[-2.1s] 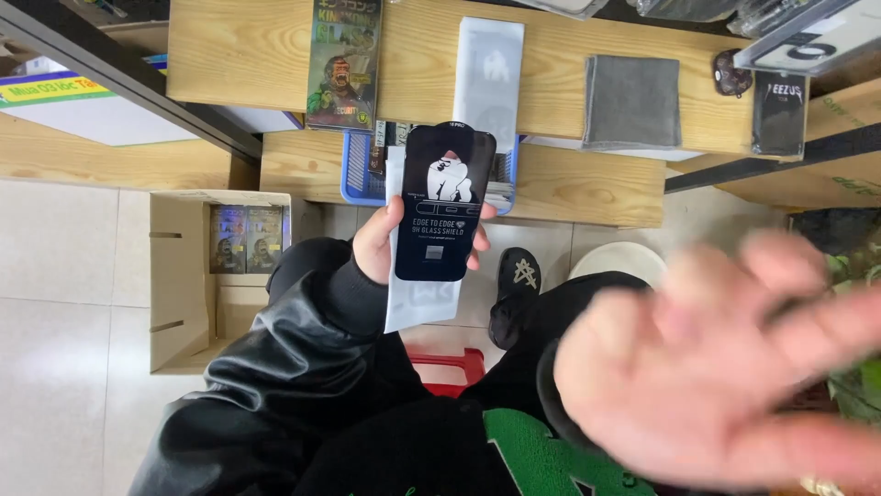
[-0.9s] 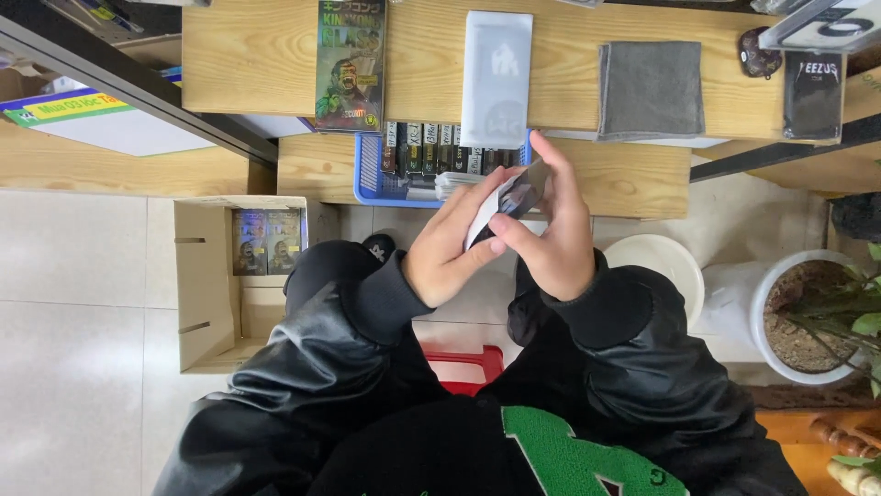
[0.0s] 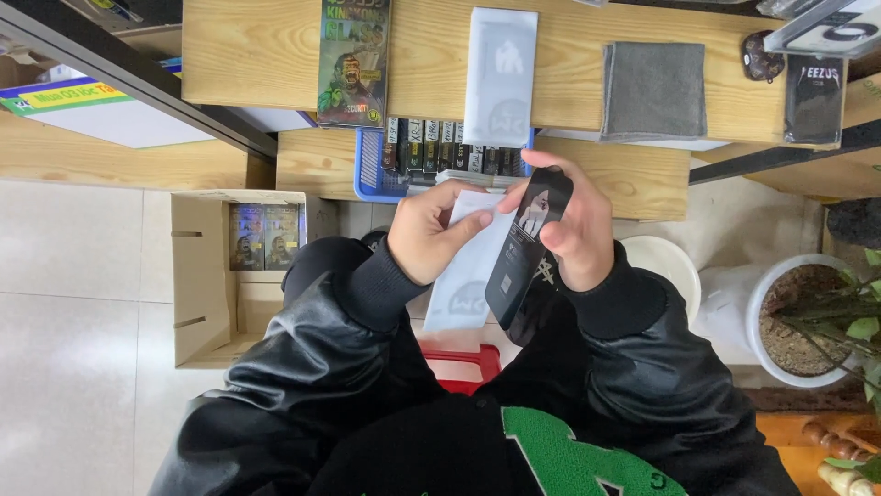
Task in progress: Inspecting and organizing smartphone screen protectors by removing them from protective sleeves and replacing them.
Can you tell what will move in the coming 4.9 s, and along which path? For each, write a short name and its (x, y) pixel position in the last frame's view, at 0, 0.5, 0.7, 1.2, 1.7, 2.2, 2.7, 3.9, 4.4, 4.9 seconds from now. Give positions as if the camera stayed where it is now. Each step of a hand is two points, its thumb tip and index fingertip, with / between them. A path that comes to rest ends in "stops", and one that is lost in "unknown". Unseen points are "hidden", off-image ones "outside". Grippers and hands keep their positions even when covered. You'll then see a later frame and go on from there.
black glass screen protector with gorilla logo: (529, 251) (583, 183) (577, 175) (572, 175) (545, 185) (479, 199) hidden hidden hidden hidden
white translucent protective sleeve: (467, 262) (463, 210) (466, 211) (463, 212) (474, 223) (464, 242) (468, 257) (473, 248) (468, 235) (436, 219)
left hand: (492, 216)/(487, 197) (480, 203)/(483, 201) (480, 205)/(484, 200) (472, 204)/(480, 198) (488, 218)/(494, 205) (473, 204)/(475, 203) (478, 196)/(479, 199) (502, 223)/(496, 212) (484, 197)/(477, 193) (378, 143)/(409, 160)
right hand: (545, 234)/(529, 155) (647, 152)/(623, 118) (635, 147)/(620, 119) (624, 149)/(624, 124) (579, 158)/(615, 131) (473, 221)/(495, 157) (485, 220)/(487, 187) (493, 212)/(498, 203) (495, 205)/(501, 175) (433, 281)/(435, 294)

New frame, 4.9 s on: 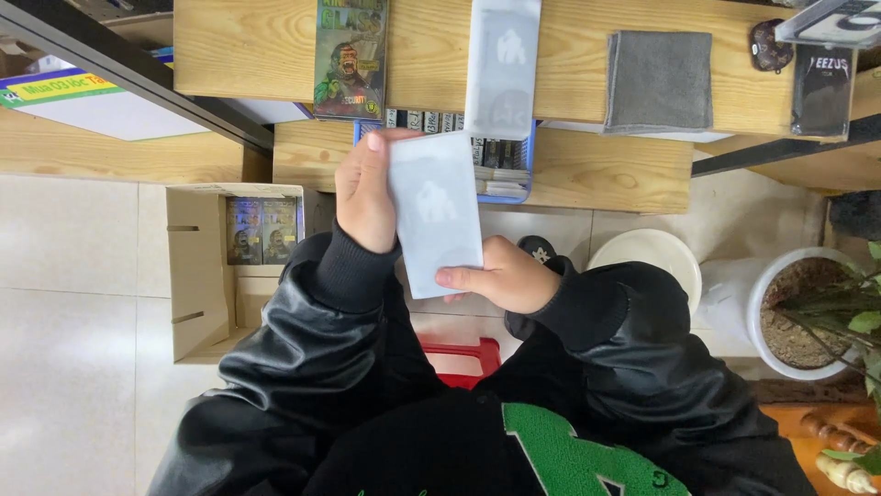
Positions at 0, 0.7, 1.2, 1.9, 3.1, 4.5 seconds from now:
white translucent protective sleeve: (436, 214) (502, 240) (498, 247) (490, 175) (471, 197) (353, 52)
left hand: (377, 135)/(408, 153) (505, 216)/(484, 223) (504, 221)/(486, 225) (489, 204)/(480, 193) (462, 171)/(483, 165) (337, 39)/outside
right hand: (433, 277)/(436, 290) (511, 186)/(519, 214) (505, 194)/(515, 210) (485, 194)/(487, 223) (472, 210)/(472, 220) (491, 180)/(491, 148)

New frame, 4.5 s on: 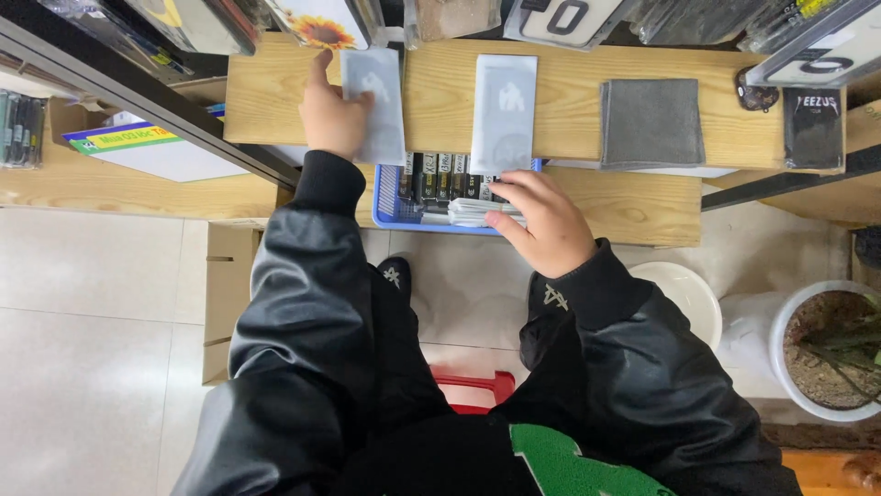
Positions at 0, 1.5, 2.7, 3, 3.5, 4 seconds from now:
black glass screen protector with gorilla logo: hidden hidden (493, 169) (469, 159) (524, 232) (534, 248)
white translucent protective sleeve: (504, 113) (508, 122) (472, 242) (457, 241) (485, 295) (485, 313)
left hand: (361, 96)/(329, 56) (456, 139)/(409, 89) (463, 210)/(524, 229) (443, 200)/(511, 222) (485, 264)/(547, 286) (487, 284)/(547, 315)
right hand: (492, 212)/(492, 185) (525, 149)/(524, 153) (470, 284)/(472, 273) (494, 266)/(493, 262) (572, 259)/(514, 190) (587, 267)/(534, 190)

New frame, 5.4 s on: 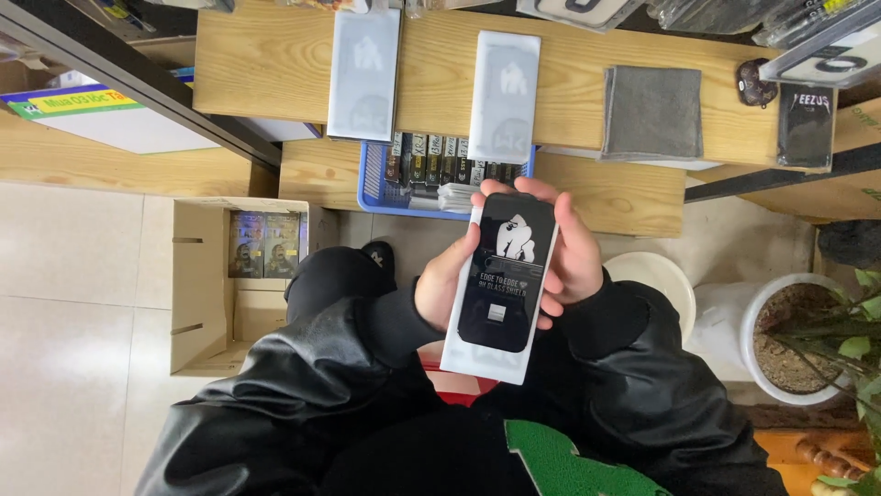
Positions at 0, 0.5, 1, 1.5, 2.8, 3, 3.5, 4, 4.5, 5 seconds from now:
black glass screen protector with gorilla logo: (507, 271) (479, 260) (464, 252) (437, 225) (447, 233) (464, 248) (474, 270) (444, 226) (477, 271) (476, 271)
white translucent protective sleeve: (485, 357) (446, 264) (433, 187) (415, 147) (414, 169) (435, 187) (452, 205) (408, 170) (462, 209) (454, 212)
left hand: (475, 222)/(556, 276) (445, 197)/(524, 233) (434, 190)/(494, 197) (390, 161)/(470, 167) (406, 175)/(479, 186) (431, 181)/(496, 194) (457, 223)/(498, 225) (396, 171)/(477, 180) (459, 214)/(503, 217) (458, 220)/(496, 206)
right hand: (584, 197)/(542, 169) (534, 233)/(514, 177) (486, 296)/(458, 224) (452, 377)/(410, 319) (445, 355)/(410, 300) (467, 315)/(435, 252) (508, 271)/(493, 191) (439, 358)/(404, 305) (477, 296)/(455, 226) (495, 272)/(490, 193)

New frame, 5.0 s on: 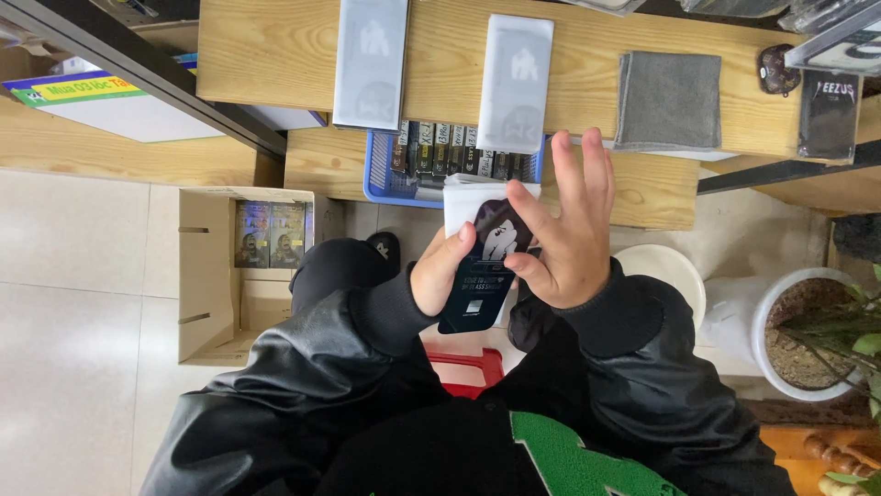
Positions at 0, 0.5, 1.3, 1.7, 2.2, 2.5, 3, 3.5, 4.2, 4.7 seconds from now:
black glass screen protector with gorilla logo: (486, 267) (483, 246) (439, 199) (419, 188) (410, 181) (423, 187) (408, 190) (412, 190) (438, 199) (468, 230)
white translucent protective sleeve: (464, 207) (439, 186) (385, 149) (362, 137) (382, 203) (395, 205) (382, 213) (385, 213) (413, 220) (442, 229)
left hand: (468, 215)/(507, 200) (453, 190)/(502, 185) (389, 147)/(454, 153) (363, 138)/(444, 132) (336, 138)/(414, 121) (353, 147)/(387, 102) (331, 141)/(396, 107) (336, 140)/(399, 113) (387, 148)/(420, 122) (456, 191)/(473, 149)
right hand: (507, 269)/(502, 187) (515, 247)/(523, 161) (498, 305)/(476, 215) (494, 317)/(463, 234) (490, 334)/(451, 264) (486, 335)/(447, 269) (506, 312)/(476, 242) (506, 317)/(476, 246) (491, 343)/(456, 279) (499, 328)/(456, 266)

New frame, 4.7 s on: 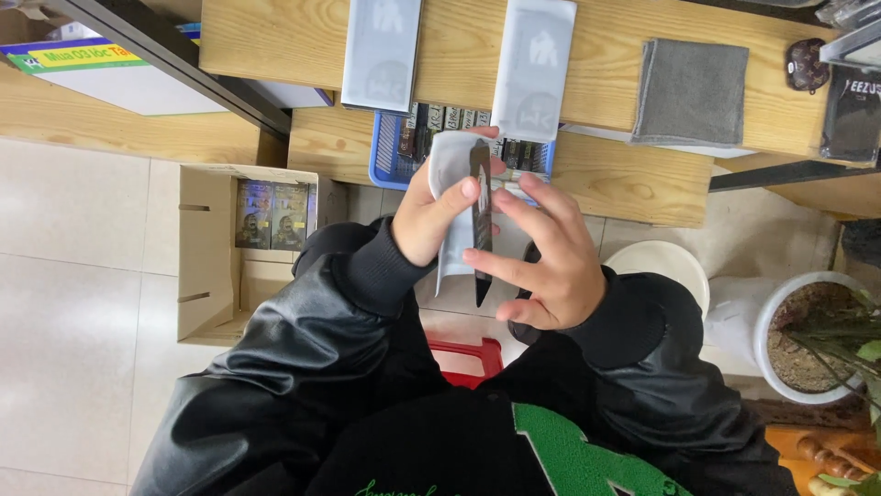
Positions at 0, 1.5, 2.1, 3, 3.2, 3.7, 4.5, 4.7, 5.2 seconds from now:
black glass screen protector with gorilla logo: (480, 220) (577, 219) (575, 225) (570, 227) (573, 225) (569, 236) (549, 181) (485, 190) (462, 177)
white translucent protective sleeve: (453, 218) (466, 184) (474, 182) (476, 184) (476, 183) (477, 181) (523, 210) (459, 280) (450, 277)
left hand: (471, 179)/(489, 135) (474, 183)/(480, 125) (483, 181)/(489, 128) (486, 183)/(496, 132) (485, 181)/(495, 130) (486, 180)/(495, 131) (526, 231)/(532, 163) (453, 169)/(516, 176) (414, 147)/(503, 163)
right hand: (509, 323)/(467, 257) (646, 179)/(550, 172) (651, 196)/(530, 202) (643, 182)/(542, 181) (649, 186)/(532, 193) (647, 199)/(528, 207) (538, 219)/(572, 145) (581, 199)/(587, 137) (543, 205)/(532, 189)

